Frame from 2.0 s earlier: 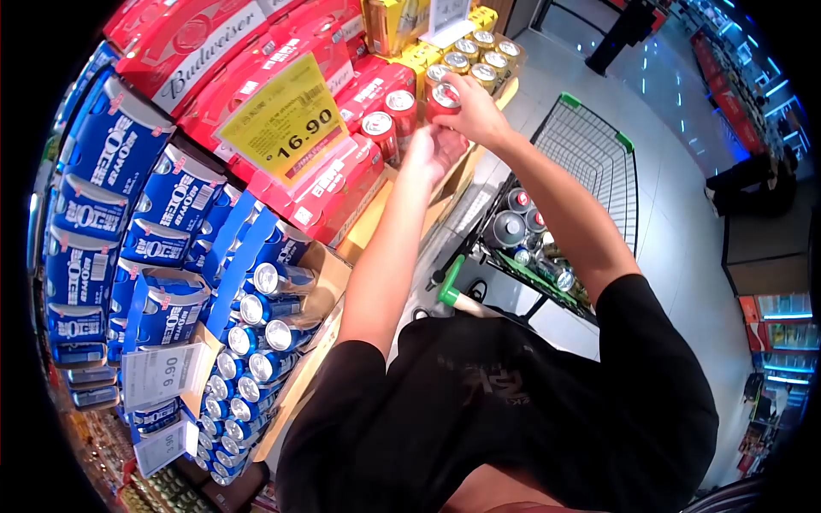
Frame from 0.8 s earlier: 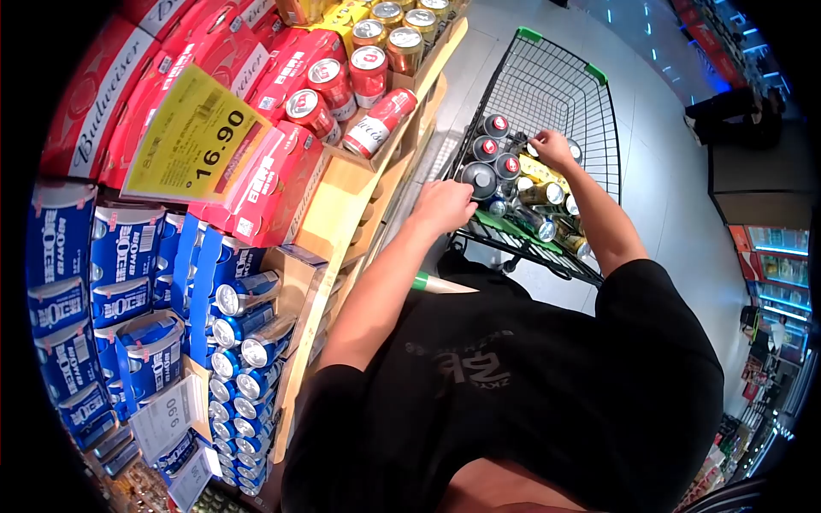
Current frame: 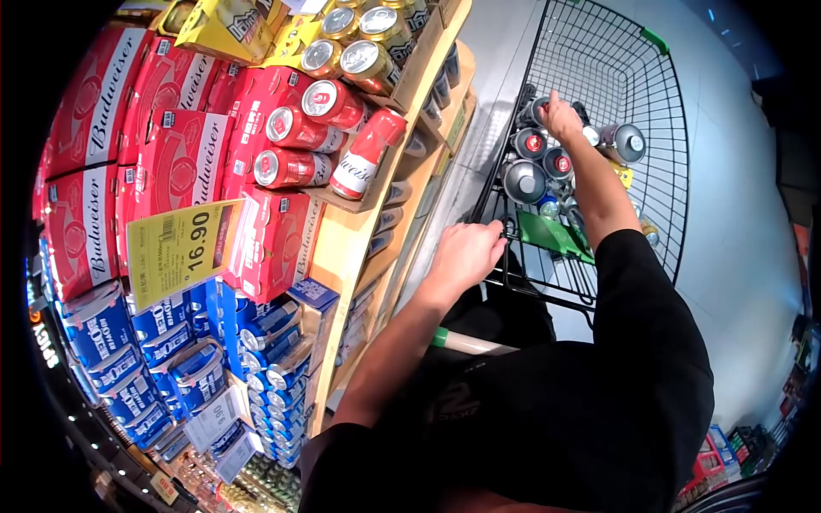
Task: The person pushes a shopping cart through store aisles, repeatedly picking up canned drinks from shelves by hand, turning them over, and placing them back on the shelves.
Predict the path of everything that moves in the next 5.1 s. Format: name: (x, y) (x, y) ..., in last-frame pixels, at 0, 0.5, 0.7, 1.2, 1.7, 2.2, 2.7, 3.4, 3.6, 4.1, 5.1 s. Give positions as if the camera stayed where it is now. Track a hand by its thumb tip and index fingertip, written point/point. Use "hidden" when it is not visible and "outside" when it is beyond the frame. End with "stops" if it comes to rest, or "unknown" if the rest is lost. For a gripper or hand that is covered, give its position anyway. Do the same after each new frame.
wire shopping cart with green trim: (590, 160) (603, 143) (603, 143) (603, 143) (603, 143) (603, 143) (603, 143) (603, 143) (603, 143) (603, 143) (596, 162)
large blue Pearl River beer can: (545, 114) (623, 107) (608, 237) (411, 478) (438, 355) (434, 206) (417, 183) hidden hidden hidden hidden
left hand: (503, 242)/(490, 241) (520, 249)/(503, 204) (550, 288)/(465, 142) (375, 491)/(473, 390) (318, 410)/(484, 432) (392, 208)/(429, 195) (408, 182)/(416, 170) (404, 182)/(416, 166) (408, 182)/(420, 166) (443, 192)/(454, 188) (517, 179)/(534, 156)
right hand: (538, 107)/(551, 101) (670, 63)/(687, 55) unknown

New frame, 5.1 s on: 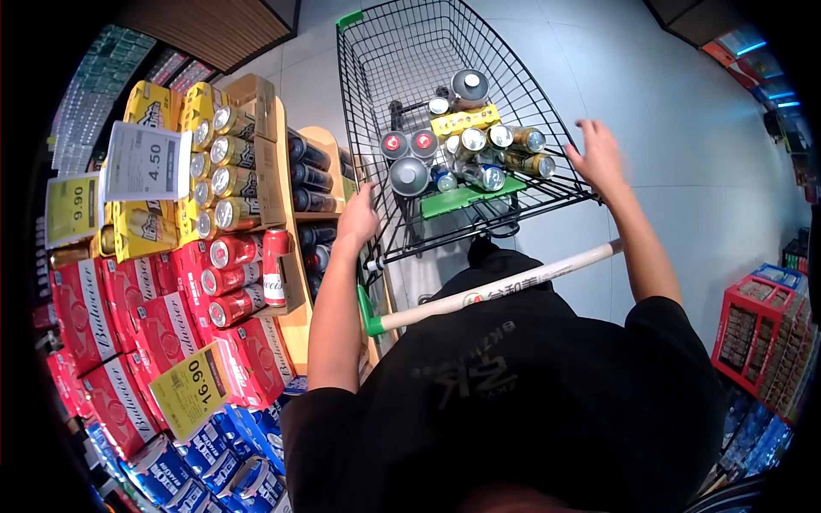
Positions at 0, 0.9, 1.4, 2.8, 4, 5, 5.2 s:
wire shopping cart with green trim: (452, 141) (428, 90) (409, 61) (364, 23) (364, 23) (351, 28) (338, 30)
gold Harbin beer can: (526, 139) (504, 74) outside (296, 13) (220, 111) (219, 119) (219, 119)
left hand: (372, 210)/(372, 184) (359, 146)/(363, 136) (334, 112)/(336, 96) (263, 14)/outside (229, 90)/(229, 85) (313, 77)/(304, 93) (316, 71)/(306, 82)
right hand: (570, 145)/(579, 128) (510, 74)/(505, 60) outside outside (208, 108)/(193, 97) outside outside

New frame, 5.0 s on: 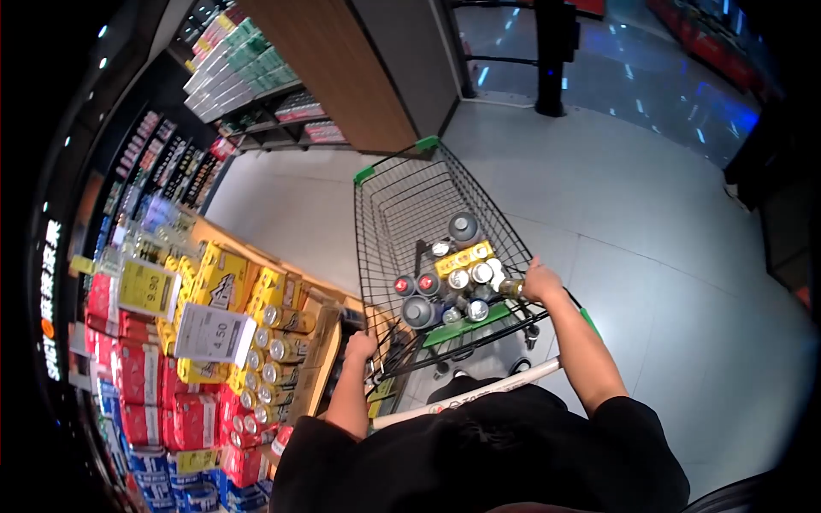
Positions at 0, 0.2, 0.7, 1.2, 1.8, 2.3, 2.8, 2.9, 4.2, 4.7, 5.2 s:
wire shopping cart with green trim: (443, 263) (430, 259) (396, 247) (375, 232) (359, 220) (351, 211) (334, 212) (330, 212) (300, 208) (272, 184) (272, 184)
green and white Harbin beer can: (493, 269) (493, 269) (493, 269) (493, 269) (493, 269) (493, 269) (493, 269) (493, 269) (290, 170) (265, 148) (223, 136)
left hand: (372, 331)/(363, 332) (375, 332)/(365, 332) (357, 316)/(350, 319) (349, 294)/(339, 295) (335, 261)/(331, 266) (331, 245)/(324, 251) (307, 237)/(301, 243) (302, 238)/(294, 243) (267, 226)/(264, 226) (250, 192)/(237, 197) (222, 141)/(232, 134)
right hand: (524, 285)/(539, 257) (519, 271)/(533, 243) (471, 225)/(475, 192) (432, 184)/(420, 156) (397, 161)/(389, 139) (379, 152)/(371, 132) (351, 153)/(346, 134) (346, 154)/(341, 135) (297, 173)/(287, 172) (270, 148)/(265, 148) (219, 130)/(214, 146)

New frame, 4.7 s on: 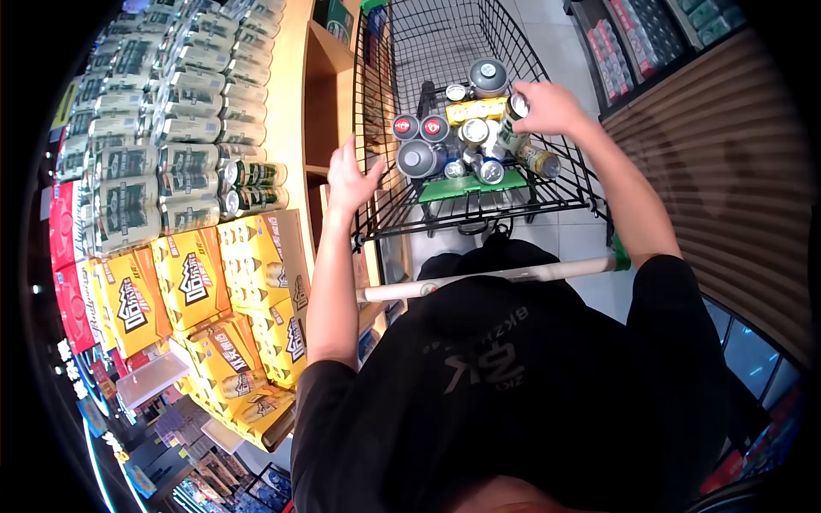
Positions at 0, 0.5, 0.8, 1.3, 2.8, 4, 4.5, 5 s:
wire shopping cart with green trim: (455, 122) (455, 122) (455, 122) (455, 122) (442, 33) outside outside outside
green and white Harbin beer can: (514, 117) (417, 108) (351, 109) (272, 119) (241, 147) hidden hidden hidden
left hand: (384, 164)/(354, 132) (367, 149)/(455, 100) (286, 136)/(357, 109) (255, 158)/(271, 137) (386, 95)/(379, 91) (377, 13)/(371, 15) outside outside
right hand: (522, 124)/(518, 94) (418, 3)/(343, 43) (301, 40)/(274, 68) (223, 146)/(226, 110) (562, 71)/(577, 52) (526, 1)/outside outside outside

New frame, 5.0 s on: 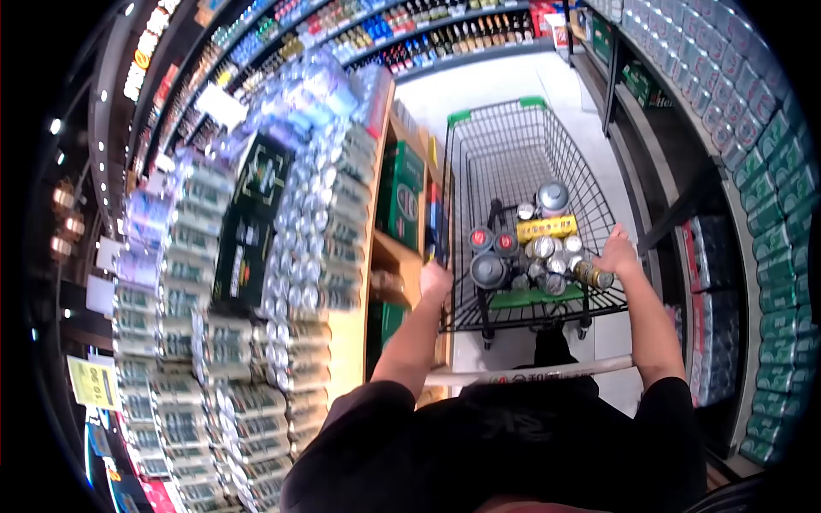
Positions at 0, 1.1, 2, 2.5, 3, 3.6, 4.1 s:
wire shopping cart with green trim: (520, 218) (485, 83) (471, 40) (452, 32) (428, 29) (419, 32) (400, 44)
left hand: (448, 269)/(440, 267) (443, 125)/(441, 129) (449, 68)/(442, 74) (435, 62)/(434, 66) (417, 56)/(416, 59) (410, 60)/(410, 63) (402, 66)/(401, 68)
right hand: (594, 261)/(623, 222) (554, 101)/(563, 75) (520, 40)/(525, 25) (496, 27)/(497, 14) (468, 19)/(468, 9) (445, 21)/(440, 12) (416, 27)/(403, 21)

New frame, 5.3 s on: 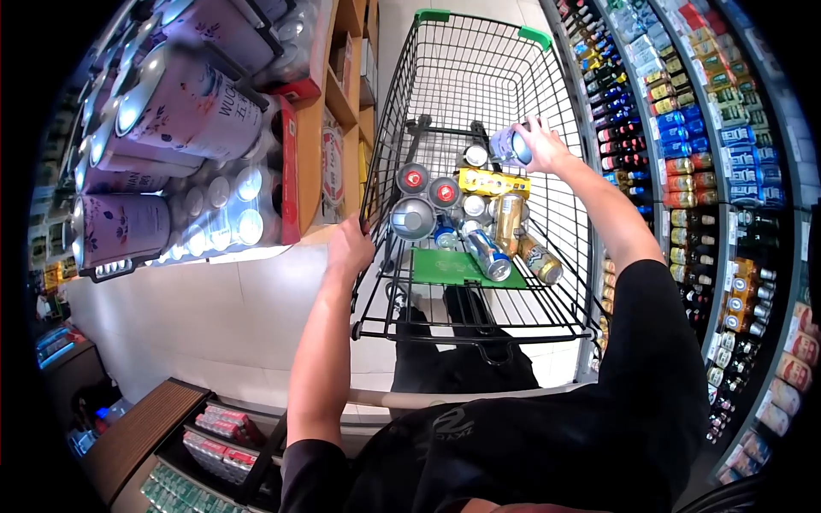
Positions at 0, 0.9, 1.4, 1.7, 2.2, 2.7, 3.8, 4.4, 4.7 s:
wire shopping cart with green trim: (472, 186) (390, 369) stops
large lilac swan-print beer can with handle: (512, 146) (517, 322) (438, 403) (353, 343) (331, 256) (373, 324) (193, 320) (138, 238) (139, 215)
left hand: (365, 231)/(363, 226) (327, 318)/(360, 367) (253, 369)/(358, 352) (197, 372)/(214, 355) (205, 424)/(196, 353) (199, 395)/(234, 396) (191, 358)/(189, 347) (174, 280)/(181, 237) (170, 272)/(196, 232)

